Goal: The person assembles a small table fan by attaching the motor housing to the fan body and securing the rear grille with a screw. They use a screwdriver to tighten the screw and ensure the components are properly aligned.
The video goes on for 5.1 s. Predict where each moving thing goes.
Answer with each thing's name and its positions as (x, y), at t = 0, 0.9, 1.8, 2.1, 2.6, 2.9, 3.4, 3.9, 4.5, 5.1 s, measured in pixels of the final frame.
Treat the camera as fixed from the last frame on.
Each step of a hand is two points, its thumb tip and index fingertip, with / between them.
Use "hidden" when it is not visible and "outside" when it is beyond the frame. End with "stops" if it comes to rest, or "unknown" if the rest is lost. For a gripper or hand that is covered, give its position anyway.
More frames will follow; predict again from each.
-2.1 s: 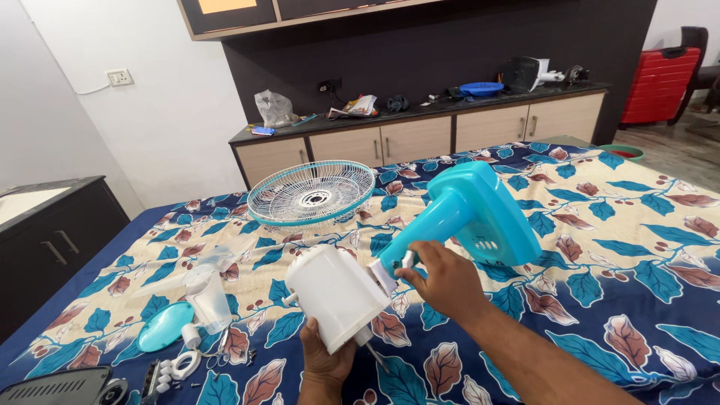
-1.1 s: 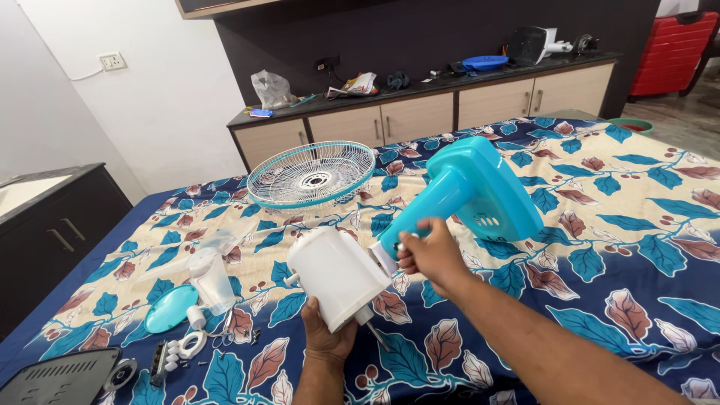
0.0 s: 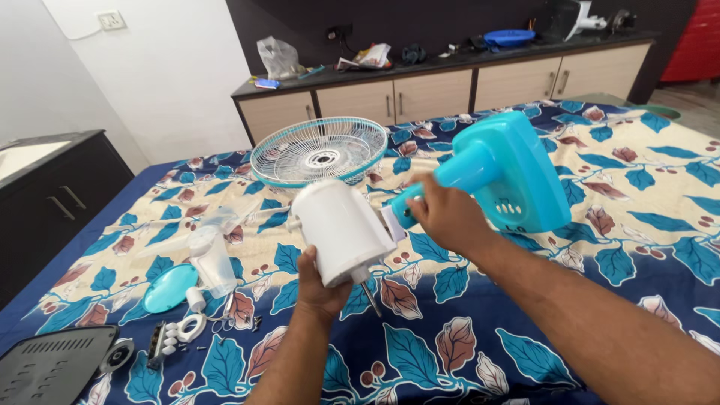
teal fan body with white motor housing: (450, 180) (431, 171) (422, 169) (419, 167) (423, 169) (422, 170) (423, 169) (430, 171) (423, 174) (423, 174)
white tilt knob: hidden (387, 191) (393, 199) (392, 193) (401, 205) (404, 206) (385, 192) (381, 175) (379, 182) (379, 182)
left hand: (310, 247)/(340, 229) (294, 224)/(326, 214) (299, 232)/(328, 218) (300, 234)/(329, 222) (307, 233)/(333, 222) (310, 231)/(334, 222) (290, 217)/(318, 206) (292, 212)/(315, 208) (299, 210)/(299, 208) (287, 281)/(282, 277)
right hand: (410, 201)/(418, 180) (381, 195)/(397, 184) (400, 184)/(398, 204) (400, 187)/(409, 197) (404, 209)/(399, 221) (463, 171)/(499, 143) (490, 161)/(507, 150) (486, 157)/(505, 146) (424, 197)/(432, 181) (405, 258)/(392, 254)

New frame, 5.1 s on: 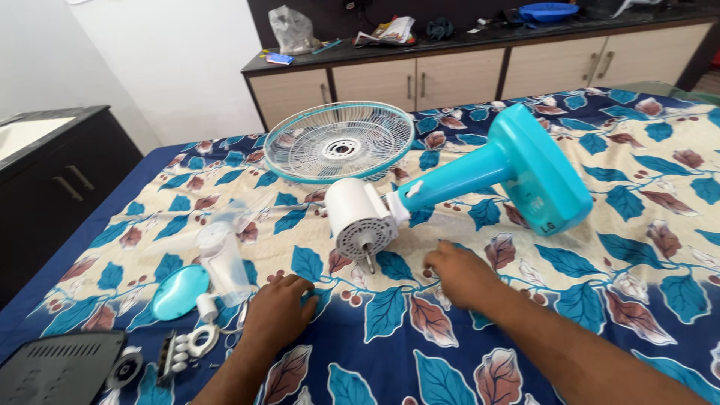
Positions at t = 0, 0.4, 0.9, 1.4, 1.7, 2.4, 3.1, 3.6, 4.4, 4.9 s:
teal fan body with white motor housing: (459, 178) (459, 178) (459, 178) (459, 178) (459, 178) (461, 177) (453, 169) (448, 171) (446, 165) (450, 164)
white tilt knob: (414, 189) (414, 189) (414, 189) (414, 189) (414, 189) (414, 189) (407, 166) (403, 166) (399, 160) (399, 160)
yellow screwdriver: hidden hidden (373, 306) (366, 311) (357, 317) stops
left hand: (314, 300)/(308, 294) (227, 313)/(224, 309) (250, 346)/(246, 342) (256, 338)/(250, 336) (277, 313)/(274, 305) (366, 255)/(372, 267) (353, 200)/(354, 212) (355, 205)/(361, 222) (357, 195)/(356, 189) (361, 195)/(358, 190)
right hand: (444, 277)/(429, 271) (327, 336)/(316, 331) (273, 340)/(263, 331) (270, 336)/(270, 327) (321, 297)/(323, 293) (433, 251)/(428, 246) (379, 242)/(387, 172) (364, 236)/(363, 172) (365, 239)/(365, 169) (389, 175)/(388, 163)

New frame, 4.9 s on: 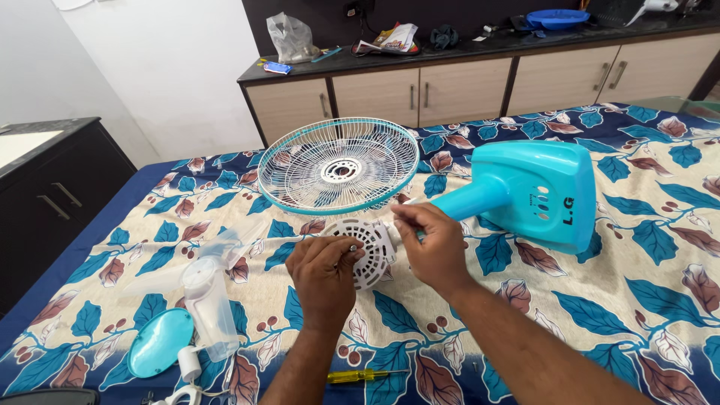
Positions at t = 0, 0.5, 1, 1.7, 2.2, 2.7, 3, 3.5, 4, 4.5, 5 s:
teal fan body with white motor housing: (464, 202) (458, 205) (456, 210) (454, 209) (453, 209) (455, 209) (453, 209) (452, 213) (461, 209) (447, 200) (464, 207)
yellow screwdriver: (366, 375) (366, 375) (366, 375) (366, 375) (366, 375) (366, 375) (366, 375) (351, 374) (369, 341) (432, 259) (401, 262)
small metal screw: hidden (380, 240) (367, 252) (371, 250) (369, 252) (367, 254) hidden hidden hidden hidden hidden
left hand: (362, 250)/(358, 243) (361, 249)/(359, 245) (364, 250)/(362, 245) (363, 252)/(361, 246) (359, 252)/(355, 247) (362, 257)/(358, 252) (360, 258)/(357, 254) (354, 261)/(349, 251) (352, 260)/(355, 254) (343, 223)/(346, 226) (352, 243)/(355, 245)
right hand: (395, 221)/(393, 206) (380, 249)/(382, 240) (374, 255)/(373, 248) (372, 255)/(375, 240) (363, 256)/(368, 248) (368, 258)/(376, 232) (362, 258)/(383, 230) (363, 379)/(364, 351) (384, 346)/(383, 332) (410, 257)/(415, 243) (390, 268)/(380, 239)

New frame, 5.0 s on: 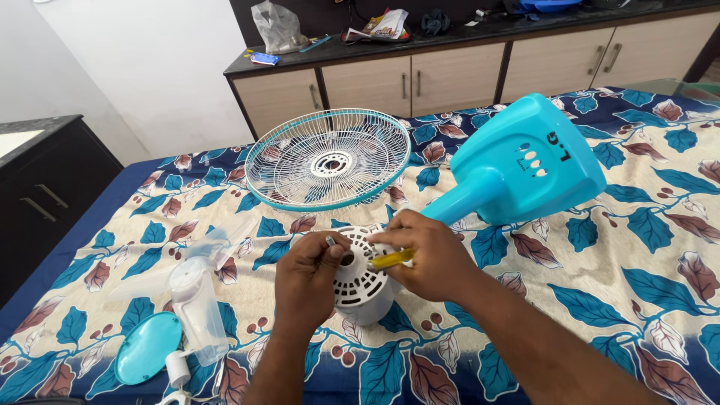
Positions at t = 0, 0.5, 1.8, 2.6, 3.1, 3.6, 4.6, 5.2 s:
teal fan body with white motor housing: (456, 204) (454, 209) (466, 217) stops
yellow screwdriver: (394, 259) (382, 257) (397, 291) (394, 290) (394, 295) (391, 307) (378, 310) (380, 308)
left hand: (340, 244)/(344, 245) (348, 255)/(350, 249) (361, 272)/(367, 265) stops
right hand: (381, 268)/(370, 238) (376, 248)/(371, 241) (388, 277)/(384, 267) (385, 275)/(379, 264) (390, 275)/(375, 265) (384, 278)/(383, 265) (377, 274)/(378, 265) (385, 284)/(379, 273)

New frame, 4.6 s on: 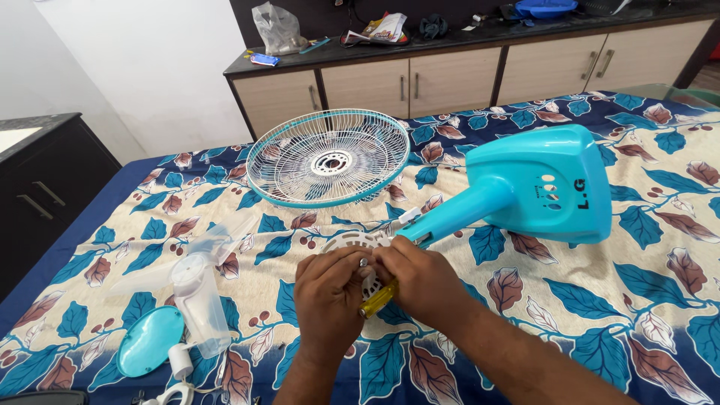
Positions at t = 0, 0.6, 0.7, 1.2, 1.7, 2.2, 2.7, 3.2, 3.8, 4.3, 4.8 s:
teal fan body with white motor housing: (461, 210) (460, 210) (463, 209) (466, 211) (475, 206) (476, 206) (472, 209) (472, 209) (475, 209) (479, 210) (475, 214)
yellow screwdriver: (380, 298) (382, 296) (377, 289) (422, 244) (405, 217) (398, 225) (393, 232) (391, 235) (387, 237) (401, 243) (401, 250)
right hand: (378, 266)/(379, 258) (385, 277)/(380, 266) (379, 275)/(383, 266) (393, 260)/(397, 236) (400, 221)/(402, 202) (390, 236)/(411, 196) (384, 244)/(405, 207) (386, 236)/(396, 209) (387, 241)/(392, 217) (391, 237)/(412, 217) (403, 252)/(420, 234)

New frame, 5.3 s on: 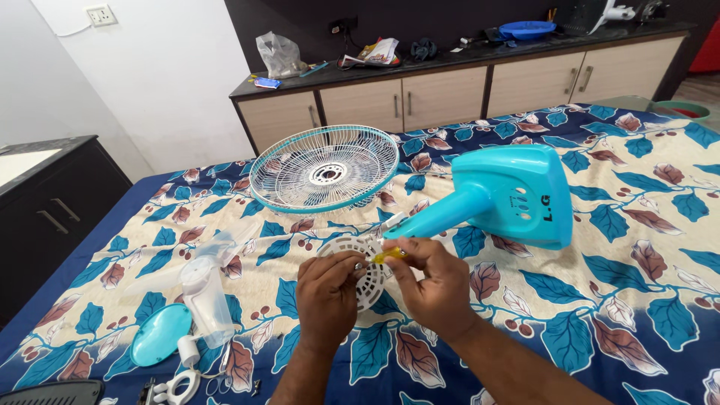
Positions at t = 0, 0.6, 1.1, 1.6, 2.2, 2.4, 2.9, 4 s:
yellow screwdriver: (388, 255) (389, 250) (384, 248) (379, 245) (375, 233) (395, 226) hidden (405, 297)
left hand: (361, 270)/(364, 263) (361, 269)/(364, 262) (361, 266)/(364, 261) (359, 259)/(361, 257) (358, 257)/(359, 253) (357, 257)/(357, 254) (354, 267)/(349, 256) (371, 303)/(357, 279)
right hand: (391, 260)/(402, 241) (380, 254)/(399, 236) (395, 248)/(393, 224) (381, 238)/(387, 220) (374, 234)/(382, 214) (406, 229)/(409, 212) (365, 267)/(364, 251) (390, 299)/(390, 289)

